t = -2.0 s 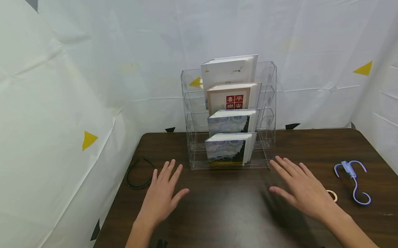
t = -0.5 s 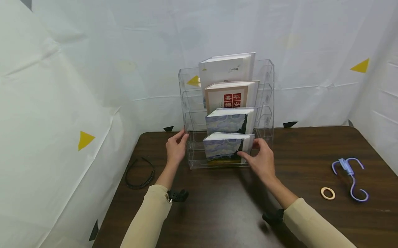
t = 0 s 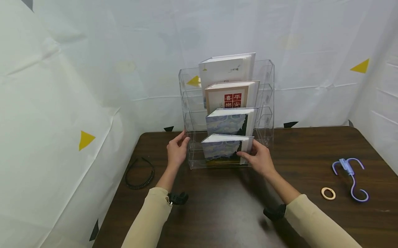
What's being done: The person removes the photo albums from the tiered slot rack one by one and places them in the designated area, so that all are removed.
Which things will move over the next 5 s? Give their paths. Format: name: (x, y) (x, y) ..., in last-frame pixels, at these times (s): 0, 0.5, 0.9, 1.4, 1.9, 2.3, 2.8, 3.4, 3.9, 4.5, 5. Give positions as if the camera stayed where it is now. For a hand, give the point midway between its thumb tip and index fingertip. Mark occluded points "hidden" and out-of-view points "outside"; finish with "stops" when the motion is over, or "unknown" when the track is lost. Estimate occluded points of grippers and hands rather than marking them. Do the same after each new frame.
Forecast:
landscape painting photo album: (226, 149) (231, 145) (289, 140) (317, 150) (301, 149) (299, 149) (297, 151) stops
right hand: (240, 148) (248, 143) (303, 138) (332, 142) (316, 144) (315, 144) (306, 147) (305, 136) (264, 125) (246, 125) (243, 126)

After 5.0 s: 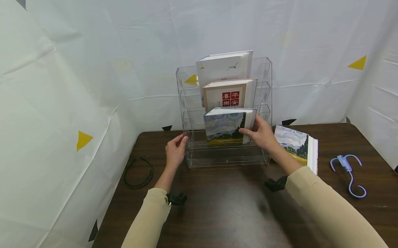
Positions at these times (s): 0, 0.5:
landscape painting photo album: (229, 127) (241, 116)
right hand: (241, 124) (253, 115)

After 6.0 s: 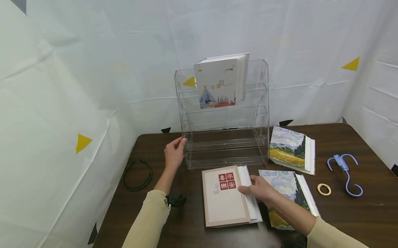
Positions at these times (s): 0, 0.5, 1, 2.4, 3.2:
right hand: (241, 182) (241, 183) (238, 188) (260, 128) unknown

